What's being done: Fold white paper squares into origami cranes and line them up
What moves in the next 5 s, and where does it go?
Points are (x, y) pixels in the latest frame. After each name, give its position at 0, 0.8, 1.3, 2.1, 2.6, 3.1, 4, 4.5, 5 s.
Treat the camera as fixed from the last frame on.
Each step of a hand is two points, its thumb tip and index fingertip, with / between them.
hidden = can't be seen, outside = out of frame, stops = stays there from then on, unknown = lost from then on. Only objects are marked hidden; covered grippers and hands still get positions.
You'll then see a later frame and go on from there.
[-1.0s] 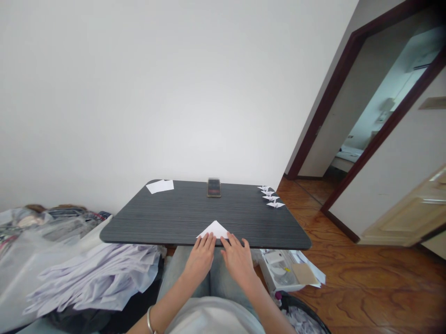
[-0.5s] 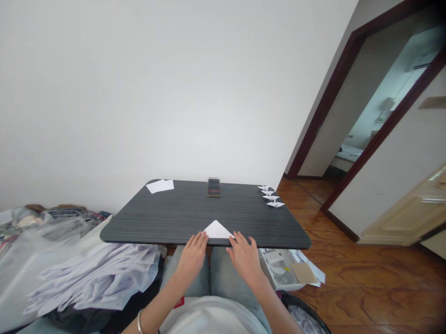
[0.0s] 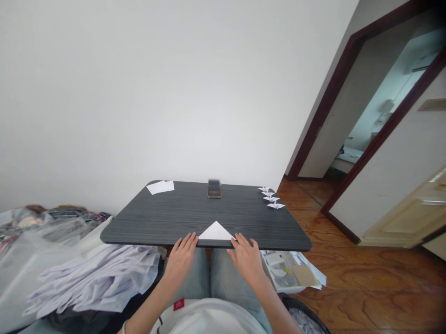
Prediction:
left hand: (190, 251)/(199, 239) (214, 238)/(218, 225) (207, 238)/(217, 226) (207, 236)/(209, 223) (214, 239)/(219, 227) (207, 238)/(216, 228) (195, 237)/(207, 229) (205, 243)/(213, 236) (207, 243)/(213, 236)
right hand: (232, 248)/(231, 239) (233, 248)/(233, 240) (233, 248)/(233, 240) (233, 249)/(233, 239) (234, 249)/(233, 239) (233, 249)/(233, 239) (233, 250)/(233, 239) (230, 237)/(231, 225) (223, 238)/(227, 222)

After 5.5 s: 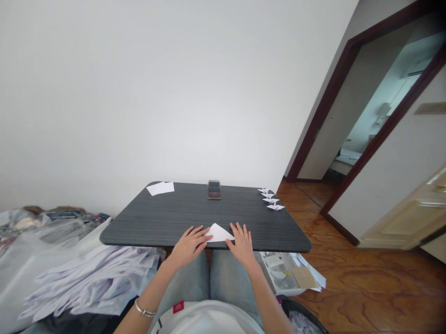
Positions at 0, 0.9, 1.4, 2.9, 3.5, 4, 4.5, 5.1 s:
right hand: (228, 240)/(232, 224) (238, 238)/(241, 224) (231, 238)/(229, 236) (233, 235)/(230, 224) (229, 236)/(229, 240) (230, 235)/(231, 241) (229, 235)/(228, 241) (228, 236)/(231, 244)

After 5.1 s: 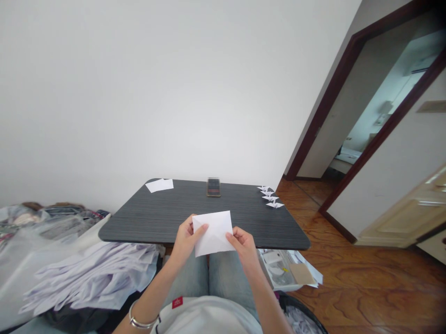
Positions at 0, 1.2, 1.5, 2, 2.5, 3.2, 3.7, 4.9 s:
left hand: (209, 226)/(205, 225) (199, 226)/(203, 214) (207, 241)/(210, 237) (212, 236)/(212, 234) (217, 237)/(217, 237) (218, 234)/(216, 227) (217, 234)/(215, 223) (220, 236)/(212, 227)
right hand: (227, 234)/(230, 241) (226, 242)/(224, 237) (225, 245)/(225, 239) (230, 233)/(227, 233) (223, 240)/(222, 236) (227, 233)/(222, 234) (228, 232)/(225, 232) (227, 233)/(226, 235)

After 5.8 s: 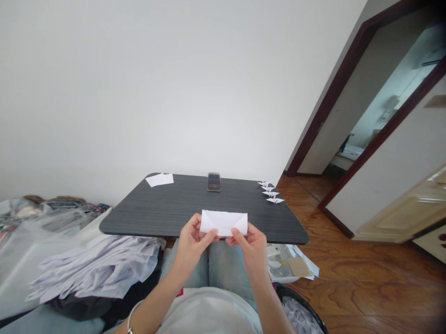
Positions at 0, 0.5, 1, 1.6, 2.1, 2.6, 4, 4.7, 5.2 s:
left hand: (219, 231)/(212, 225) (221, 232)/(205, 205) (222, 232)/(204, 204) (216, 226)/(205, 208) (212, 224)/(202, 213) (217, 227)/(204, 206) (210, 224)/(199, 202) (220, 229)/(209, 210) (212, 227)/(205, 210)

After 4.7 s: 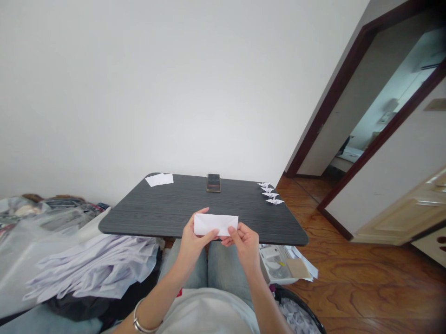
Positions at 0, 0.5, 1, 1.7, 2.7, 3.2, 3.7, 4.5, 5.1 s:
left hand: (218, 230)/(208, 210) (211, 227)/(204, 210) (212, 229)/(211, 223) (209, 224)/(207, 218) (218, 235)/(207, 211) (206, 232)/(196, 208) (213, 235)/(213, 238) (213, 236)/(215, 237) (212, 233)/(212, 233)
right hand: (229, 226)/(226, 231) (231, 225)/(229, 229) (232, 223)/(230, 225) (222, 231)/(222, 233) (221, 231)/(223, 240) (224, 229)/(225, 239) (221, 231)/(223, 240) (218, 235)/(217, 239) (230, 232)/(231, 235)

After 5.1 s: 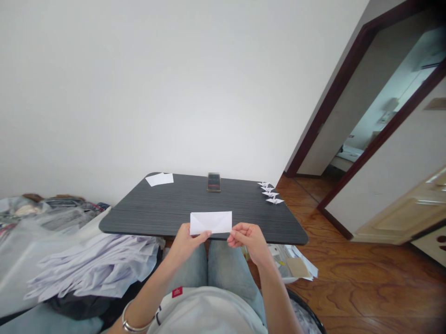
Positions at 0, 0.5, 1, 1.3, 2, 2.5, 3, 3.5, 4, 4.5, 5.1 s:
white paper square: (211, 223) (212, 222) (216, 220) (217, 218) (217, 232) (219, 234) (217, 241) (218, 244) (218, 243) (222, 237) (223, 235)
left hand: (212, 232)/(212, 233) (211, 232)/(205, 240) (205, 228)/(201, 235) (201, 227)/(198, 234) (210, 230)/(208, 218) (214, 233)/(213, 226) (217, 231)/(215, 237) (218, 234)/(217, 240) (216, 232)/(219, 237) (216, 240)/(215, 219) (218, 250)/(217, 220)
right hand: (230, 231)/(231, 235) (226, 227)/(228, 237) (231, 226)/(232, 237) (232, 226)/(231, 230) (231, 232)/(231, 233) (226, 232)/(227, 224) (225, 236)/(225, 238) (230, 228)/(230, 239) (226, 231)/(229, 238) (232, 226)/(236, 236) (232, 226)/(237, 236)

